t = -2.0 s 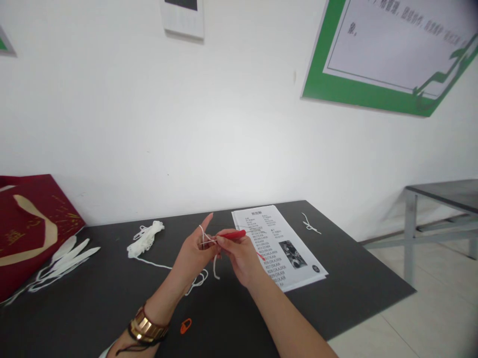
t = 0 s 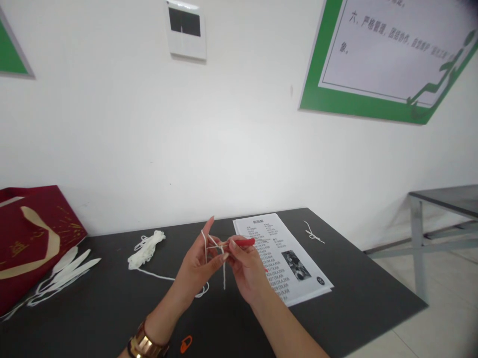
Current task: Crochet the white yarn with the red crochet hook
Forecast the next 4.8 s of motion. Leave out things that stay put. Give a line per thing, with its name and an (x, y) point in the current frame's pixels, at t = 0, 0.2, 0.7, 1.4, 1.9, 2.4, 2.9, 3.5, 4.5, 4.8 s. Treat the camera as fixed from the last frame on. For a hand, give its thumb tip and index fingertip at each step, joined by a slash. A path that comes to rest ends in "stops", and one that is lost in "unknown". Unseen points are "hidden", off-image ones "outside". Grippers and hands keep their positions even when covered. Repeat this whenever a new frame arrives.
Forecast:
white working yarn: (217, 247) (216, 246) (215, 250) (217, 254) (219, 261) (219, 265) (220, 265) (212, 253) (216, 256) (216, 256)
left hand: (225, 251)/(212, 218) (223, 249)/(206, 218) (221, 249)/(204, 217) (225, 254)/(210, 218) (227, 262)/(218, 222) (227, 269)/(223, 227) (227, 270)/(223, 228) (221, 252)/(205, 216) (222, 256)/(210, 219) (221, 258)/(211, 219)
right hand: (231, 242)/(231, 242) (229, 244)/(228, 243) (228, 245)/(228, 243) (238, 236)/(234, 241) (243, 233)/(239, 242) (245, 233)/(242, 245) (246, 234)/(243, 245) (230, 243)/(226, 243) (235, 242)/(231, 247) (235, 243)/(232, 247)

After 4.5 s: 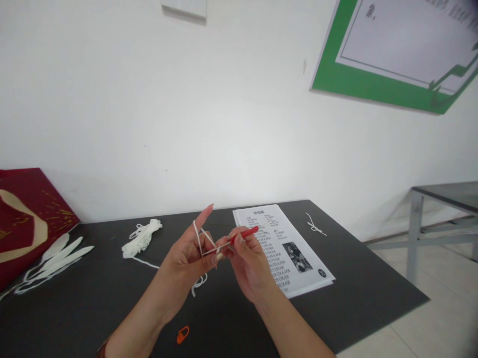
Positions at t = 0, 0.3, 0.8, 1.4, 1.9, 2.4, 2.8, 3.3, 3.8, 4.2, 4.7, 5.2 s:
red crochet hook: (243, 235) (244, 235) (245, 233) (252, 231) (255, 239) (246, 254) (250, 253) (246, 254) (248, 235) (247, 231) (245, 235) (239, 254)
white working yarn: (215, 249) (215, 249) (215, 252) (214, 252) (212, 250) (207, 247) (207, 243) (205, 243) (206, 243) (209, 243) (208, 239) (206, 236)
left hand: (222, 250)/(209, 208) (221, 251)/(209, 208) (223, 250)/(209, 211) (221, 251)/(207, 214) (217, 249)/(205, 213) (209, 250)/(205, 214) (213, 243)/(202, 215) (208, 244)/(201, 217) (208, 245)/(207, 218) (217, 243)/(206, 216) (216, 240)/(206, 215) (210, 234)/(199, 209)
right hand: (237, 234)/(233, 239) (237, 235)/(233, 239) (239, 232)/(235, 239) (244, 230)/(241, 237) (239, 241)/(237, 243) (227, 254)/(222, 252) (230, 251)/(226, 248) (228, 253)/(223, 248) (232, 237)/(229, 238) (234, 232)/(231, 232) (237, 232)/(234, 231) (224, 250)/(220, 243)

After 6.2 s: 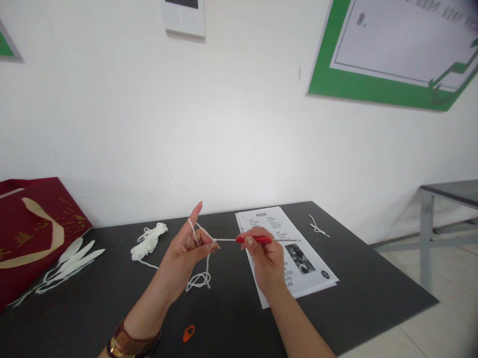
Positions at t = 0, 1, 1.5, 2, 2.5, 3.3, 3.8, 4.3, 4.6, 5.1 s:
red crochet hook: (255, 240) (245, 234) (244, 236) (242, 236) (245, 234) (242, 239) (239, 270) (247, 241) stops
white working yarn: (213, 240) (213, 240) (212, 241) (210, 239) (209, 237) (210, 241) (208, 239) (202, 243) (202, 247) (201, 252)
left hand: (214, 242)/(200, 205) (218, 242)/(204, 206) (219, 244)/(211, 211) (217, 239)/(208, 211) (218, 240)/(211, 215) (217, 241)/(196, 210) (211, 242)/(201, 209) (206, 248)/(202, 206) (203, 254)/(206, 209) (203, 259)/(211, 212)
right hand: (247, 236)/(241, 239) (242, 229)/(236, 233) (241, 229)/(236, 234) (241, 228)/(235, 233) (244, 227)/(238, 231) (235, 235)/(231, 237) (226, 262)/(219, 253) (241, 239)/(237, 237) (244, 239)/(240, 238) (245, 243)/(242, 243)

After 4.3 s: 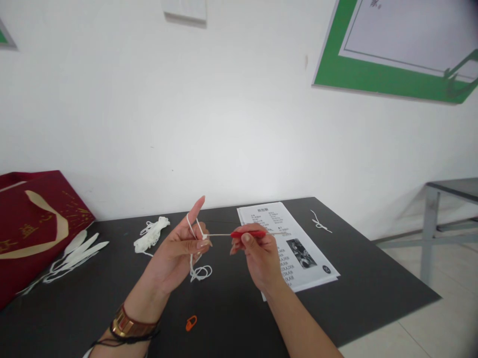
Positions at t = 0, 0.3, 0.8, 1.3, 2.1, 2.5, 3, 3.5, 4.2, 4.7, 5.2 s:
white working yarn: (204, 237) (203, 240) (202, 245) (203, 247) (203, 246) (205, 246) (212, 237) (213, 235) (209, 233) stops
left hand: (207, 242)/(203, 200) (205, 248)/(207, 203) (204, 253)/(212, 206) (202, 254)/(213, 208) (206, 253)/(212, 207) (213, 249)/(213, 207) (218, 241)/(208, 204) (220, 240)/(211, 203) (215, 234)/(212, 209) stops
right hand: (243, 233)/(239, 231) (246, 233)/(242, 233) (247, 237)/(244, 237) (249, 236)/(245, 237) (248, 236)/(244, 237) (246, 233)/(240, 236) (241, 226)/(234, 228) (241, 224)/(234, 228) (243, 223)/(236, 227) stops

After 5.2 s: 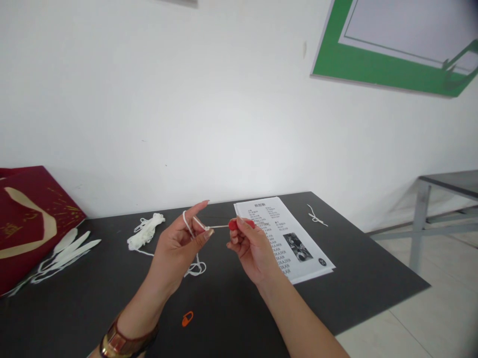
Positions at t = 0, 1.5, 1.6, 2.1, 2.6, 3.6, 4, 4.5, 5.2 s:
red crochet hook: (240, 225) (245, 226) (242, 225) (235, 227) (240, 226) (254, 227) (255, 229) (244, 243) (245, 253)
white working yarn: (205, 228) (205, 227) (206, 228) (209, 231) (212, 236) (214, 248) (214, 248) (205, 234) (208, 232)
left hand: (212, 229)/(206, 201) (212, 228)/(186, 192) (212, 229)/(187, 192) (216, 235)/(185, 193) (221, 238)/(194, 194) (222, 250)/(205, 201) (222, 250)/(205, 202) (210, 235)/(197, 196) (214, 233)/(190, 191)
right hand: (241, 217)/(233, 221) (244, 219)/(238, 221) (242, 218)/(236, 219) (238, 219)/(231, 224) (241, 217)/(235, 224) (250, 222)/(248, 230) (249, 225)/(246, 233) (230, 243)/(227, 239) (231, 250)/(223, 242)

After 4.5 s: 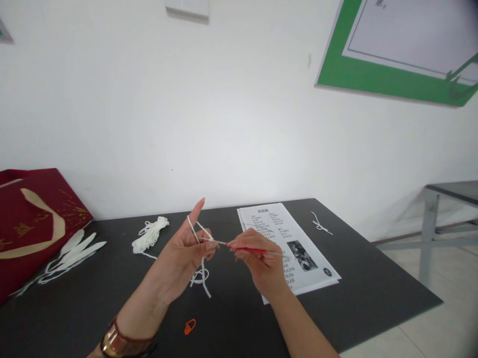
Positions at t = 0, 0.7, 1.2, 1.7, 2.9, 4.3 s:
red crochet hook: (250, 251) (251, 261) (262, 241) (244, 233) (254, 237) (243, 235)
white working yarn: (211, 240) (214, 238) (214, 243) (218, 240) (206, 244) (219, 249)
left hand: (216, 242)/(203, 202) (220, 239)/(197, 197) (217, 244)/(203, 200) (226, 243)/(204, 201) (209, 255)/(209, 203) (225, 259)/(220, 209)
right hand: (236, 250)/(233, 246) (237, 257)/(230, 249) (256, 236)/(249, 240) (243, 226)/(236, 231) (252, 234)/(247, 235) (246, 225)/(238, 234)

